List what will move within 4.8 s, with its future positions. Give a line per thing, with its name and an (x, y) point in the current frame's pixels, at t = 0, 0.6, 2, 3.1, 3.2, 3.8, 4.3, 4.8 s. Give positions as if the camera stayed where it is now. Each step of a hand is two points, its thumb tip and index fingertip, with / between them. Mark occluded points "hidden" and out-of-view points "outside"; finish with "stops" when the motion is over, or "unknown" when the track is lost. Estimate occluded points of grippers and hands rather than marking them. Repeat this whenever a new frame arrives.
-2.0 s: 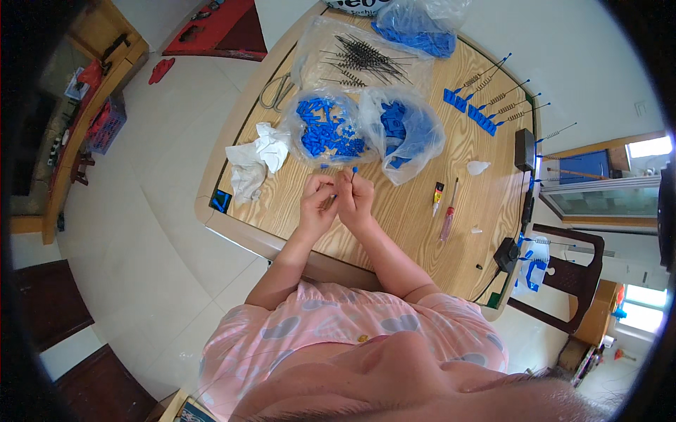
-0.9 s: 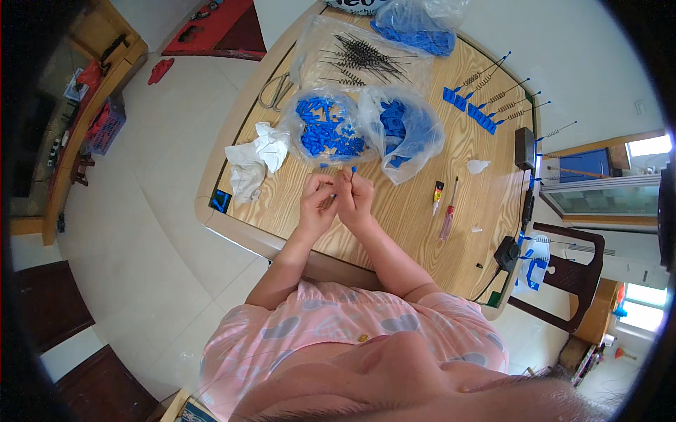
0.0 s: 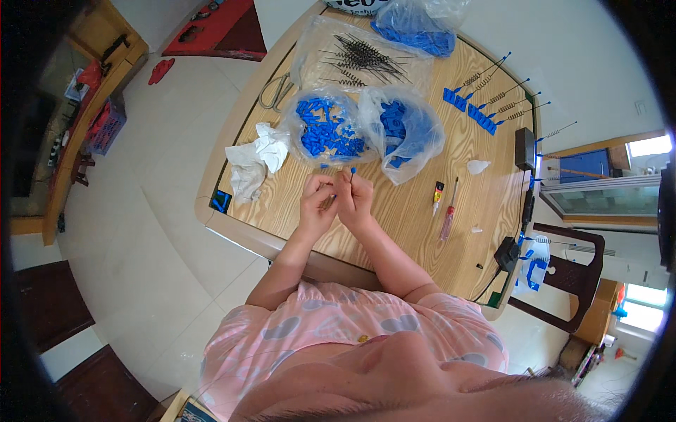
black coiled antenna with blue tip and base: (346, 188) (345, 188) (347, 193) (347, 188) (347, 188) (342, 179) (354, 169) (357, 169)
left hand: (340, 197)/(337, 193) (341, 197)/(339, 192) (339, 198)/(338, 192) (339, 198)/(337, 193) (340, 198)/(338, 193) (342, 189)/(340, 185) stops
right hand: (336, 176)/(336, 184) (336, 175)/(337, 184) (337, 180)/(339, 191) (336, 177)/(335, 184) (336, 176)/(335, 184) (343, 161)/(341, 180) (340, 156)/(340, 153) (340, 148)/(347, 175)

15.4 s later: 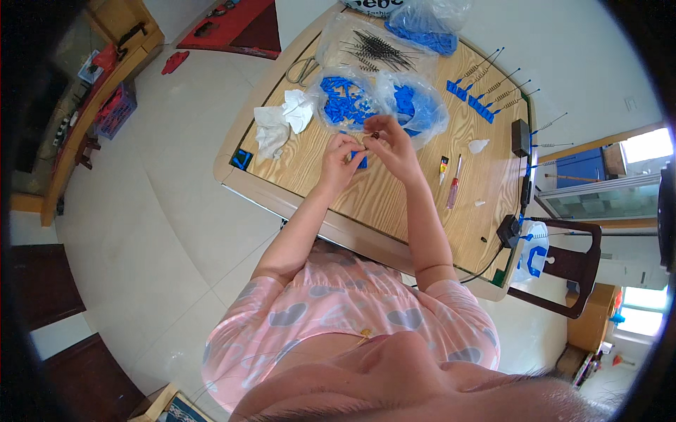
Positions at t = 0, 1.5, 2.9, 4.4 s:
black coiled antenna with blue tip and base: (375, 136) (356, 119) (385, 119) (366, 128)
left hand: (364, 154)/(361, 150) (351, 169)/(354, 168) (351, 169)/(347, 167) (360, 157)/(354, 145)
right hand: (369, 132)/(369, 127) (352, 103)/(348, 97) (399, 115)/(387, 101) (368, 130)/(368, 120)

